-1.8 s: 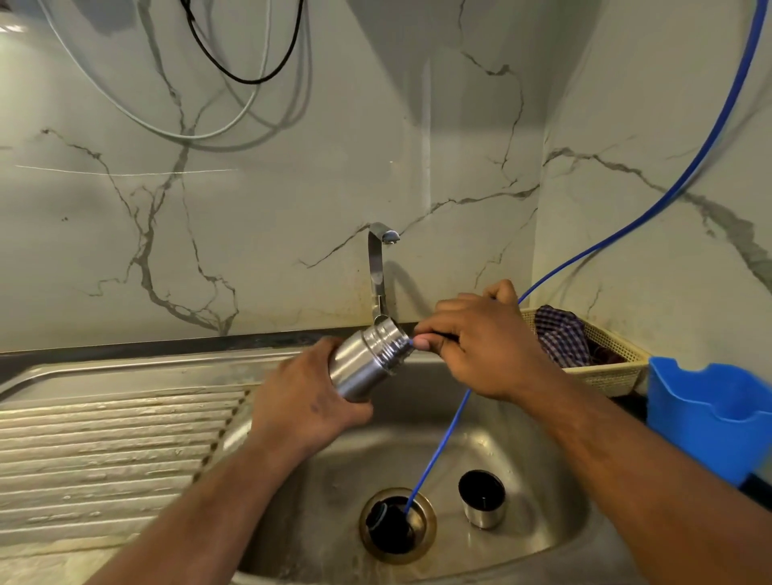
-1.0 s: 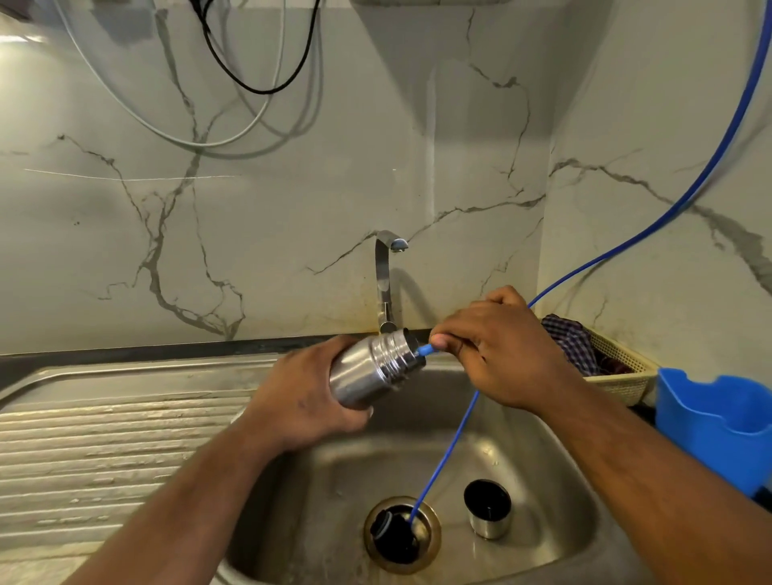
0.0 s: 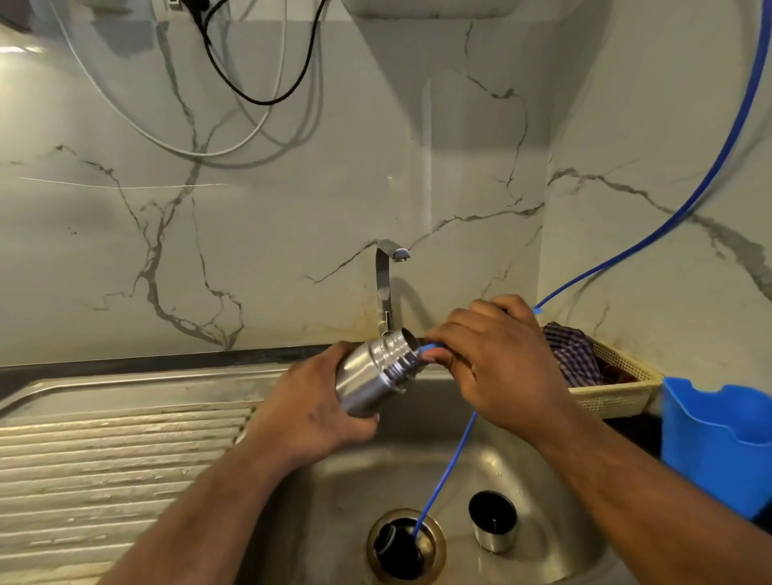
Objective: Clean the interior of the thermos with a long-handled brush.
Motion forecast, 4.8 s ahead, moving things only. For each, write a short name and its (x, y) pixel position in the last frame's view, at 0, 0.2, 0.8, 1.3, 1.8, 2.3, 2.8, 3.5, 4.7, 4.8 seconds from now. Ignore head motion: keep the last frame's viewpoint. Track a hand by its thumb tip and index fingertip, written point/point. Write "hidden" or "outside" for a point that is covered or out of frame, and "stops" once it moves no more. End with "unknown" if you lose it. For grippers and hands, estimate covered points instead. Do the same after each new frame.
stainless steel thermos: (340, 388) (331, 387) (330, 387) (324, 381) (317, 382) (316, 384) (321, 382) (304, 377) stops
blue and white bottle brush: (425, 350) (421, 349) (421, 358) (430, 344) (421, 359) (429, 368) (437, 376) (418, 369) (424, 391) (417, 382)
left hand: (383, 425)/(368, 362) (374, 415)/(357, 352) (370, 423)/(359, 351) (369, 415)/(356, 344) (352, 417)/(348, 344) (360, 410)/(359, 340) (368, 411)/(365, 341) (352, 395)/(351, 331) (348, 413)/(359, 348) (345, 408)/(352, 343)
right hand: (423, 352)/(429, 342) (430, 353)/(420, 342) (418, 364)/(416, 354) (421, 347)/(426, 334) (420, 374)/(418, 358) (419, 369)/(429, 368) (431, 350)/(440, 365) (414, 391)/(424, 370) (425, 354)/(435, 381) (413, 376)/(427, 374)

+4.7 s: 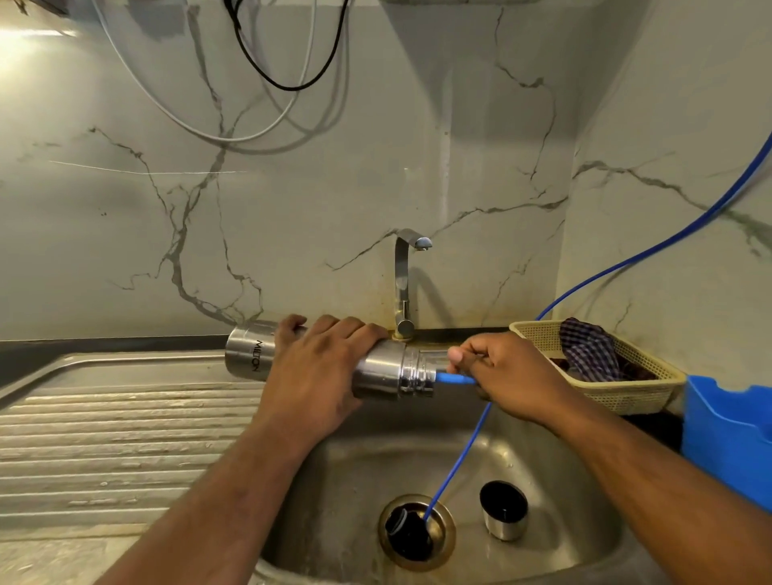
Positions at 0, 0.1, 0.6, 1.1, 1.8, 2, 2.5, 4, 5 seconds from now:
stainless steel thermos: (332, 362) (327, 364) (316, 361) (325, 360) (330, 366) (341, 366) (342, 357) (341, 349) (334, 371)
blue and white bottle brush: (444, 378) (437, 369) (421, 377) (431, 373) (454, 332) (453, 335) (446, 354) (446, 347) (462, 327)
left hand: (368, 397)/(381, 334) (365, 392)/(374, 329) (356, 388)/(363, 326) (369, 387)/(368, 326) (368, 392)/(365, 322) (372, 394)/(367, 325) (386, 387)/(387, 321) (372, 386)/(381, 315) (370, 414)/(357, 349)
right hand: (446, 341)/(455, 369) (434, 362)/(447, 361) (430, 369)/(428, 390) (429, 357)/(437, 387) (472, 341)/(468, 330) (472, 345)/(466, 336) (449, 348)/(457, 355) (453, 335)/(471, 356) (468, 330)/(474, 317)

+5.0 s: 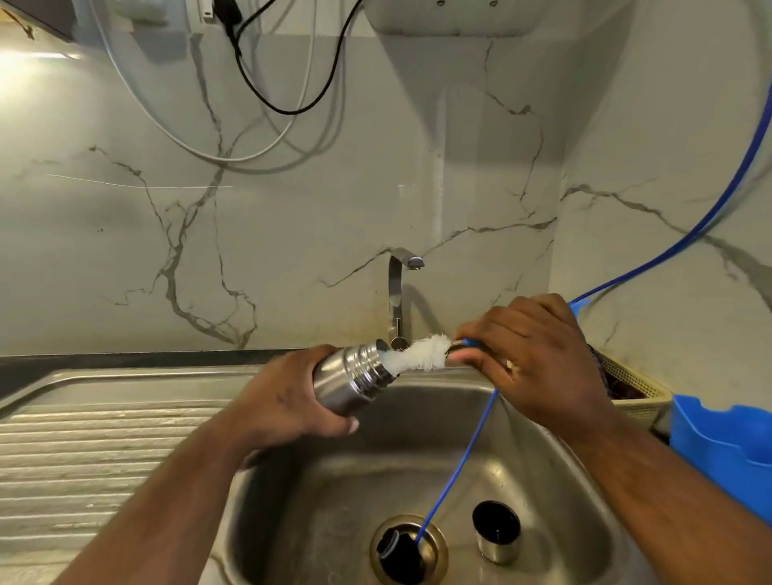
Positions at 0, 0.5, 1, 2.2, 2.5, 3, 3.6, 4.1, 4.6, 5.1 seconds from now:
stainless steel thermos: (326, 390) (300, 359) (287, 359) (289, 365) (284, 365) (292, 370) (357, 376) (393, 435) (403, 459) (413, 469)
blue and white bottle brush: (452, 346) (462, 386) (442, 391) (488, 337) (494, 333) (476, 343) (480, 312) (663, 269) outside outside
left hand: (361, 433)/(350, 368) (346, 396)/(352, 335) (328, 396)/(341, 337) (332, 394)/(330, 331) (326, 394)/(326, 332) (339, 397)/(335, 336) (388, 407)/(372, 347) (448, 428)/(406, 379) (457, 450)/(407, 400) (472, 464)/(419, 404)
right hand: (458, 350)/(463, 337) (457, 362)/(463, 404) (444, 387)/(445, 405) (494, 336)/(486, 335) (503, 332)/(497, 330) (478, 334)/(469, 337) (483, 314)/(478, 312) (668, 260)/(660, 253) outside outside/(764, 316)

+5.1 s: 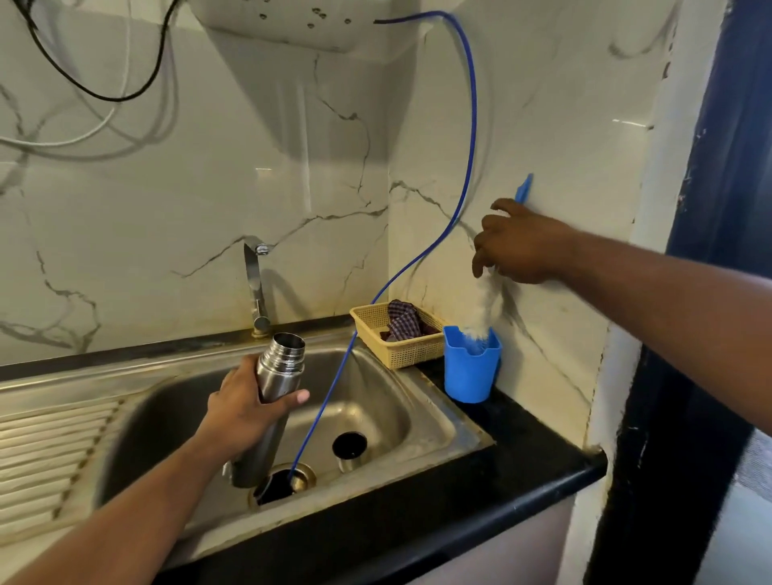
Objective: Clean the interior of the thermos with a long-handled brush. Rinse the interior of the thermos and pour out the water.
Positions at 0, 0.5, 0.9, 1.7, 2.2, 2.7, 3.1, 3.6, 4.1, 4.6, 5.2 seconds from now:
stainless steel thermos: (268, 410) (258, 402) (253, 389) (294, 377) (284, 375) (275, 379) (265, 368) (271, 349) (275, 373) (273, 368) (243, 352)
blue and white bottle brush: (495, 280) (464, 329) stops
left hand: (308, 393)/(273, 364) (295, 386)/(260, 358) (278, 362)/(245, 343) (243, 324)/(257, 289) (255, 312)/(261, 307) (251, 328)/(248, 309) (273, 399)/(247, 394) (267, 298)/(259, 285) (279, 323)/(265, 308) (278, 324)/(259, 308) (207, 328)/(194, 333)
right hand: (504, 260)/(479, 270) (511, 295)/(445, 262) (313, 352)/(290, 283) (266, 371)/(291, 368) (262, 363)/(284, 360) (251, 374)/(272, 364) (251, 347)/(272, 357) (251, 352)/(262, 344) (251, 386)/(259, 367) (248, 384)/(264, 349) (237, 373)/(263, 330)

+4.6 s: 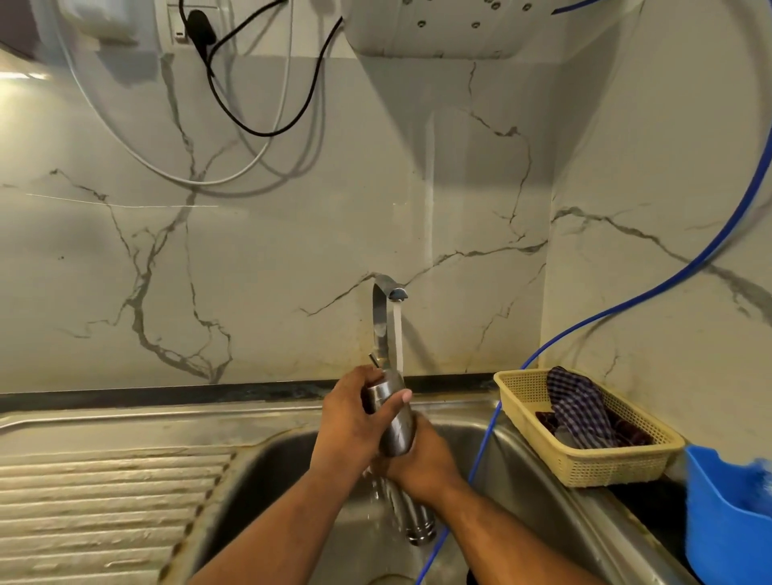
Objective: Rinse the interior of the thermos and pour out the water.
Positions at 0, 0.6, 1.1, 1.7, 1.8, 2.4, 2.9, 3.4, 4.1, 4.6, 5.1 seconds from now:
stainless steel thermos: (398, 452) (364, 424) (363, 448) (385, 475) (387, 436) (395, 483) (390, 450) (394, 463) (385, 441) (393, 434) (384, 435)
left hand: (410, 395)/(387, 369) (326, 390)/(311, 391) (307, 471)/(322, 493) (364, 473)/(380, 490) (359, 477)/(378, 485) (349, 478)/(360, 465) (347, 487)/(357, 466) (358, 467)/(344, 482) (400, 408)/(357, 357) (418, 403)/(387, 358) (385, 407)/(353, 351)
right hand: (365, 467)/(386, 418) (355, 456)/(387, 393) (380, 406)/(412, 383) (347, 453)/(388, 420) (357, 436)/(394, 406) (360, 462)/(398, 427) (361, 458)/(398, 428) (364, 450)/(400, 422) (401, 450)/(390, 484) (419, 398)/(392, 433) (407, 424)/(399, 457)

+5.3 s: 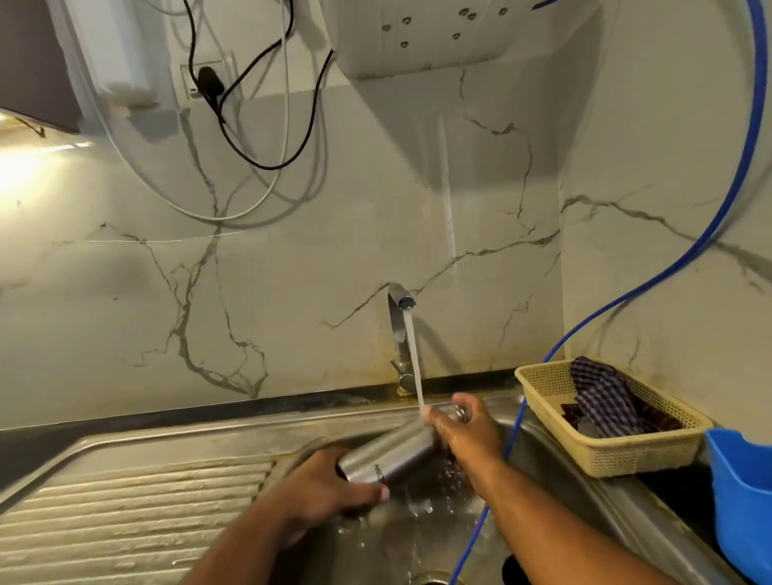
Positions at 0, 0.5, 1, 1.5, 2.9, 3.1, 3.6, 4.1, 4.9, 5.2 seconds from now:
stainless steel thermos: (398, 451) (429, 476) (427, 479) (426, 478) (364, 447) (369, 491) (355, 525) (345, 528) (363, 419) (351, 460)
left hand: (395, 500)/(372, 461) (363, 437)/(377, 406) (392, 398)/(389, 354) (372, 405)/(375, 379) (365, 540)/(348, 469) outside/(370, 512) (393, 518)/(374, 472) (390, 530)/(370, 478) (355, 412)/(318, 377) (369, 438)/(321, 383)
right hand: (423, 409)/(451, 397) (402, 449)/(425, 426) (393, 451)/(420, 420) (393, 454)/(415, 424) (365, 375)/(411, 319) (356, 402)/(360, 410) (336, 423)/(337, 428) (338, 442)/(354, 444) (412, 451)/(398, 458) (344, 444)/(351, 437)

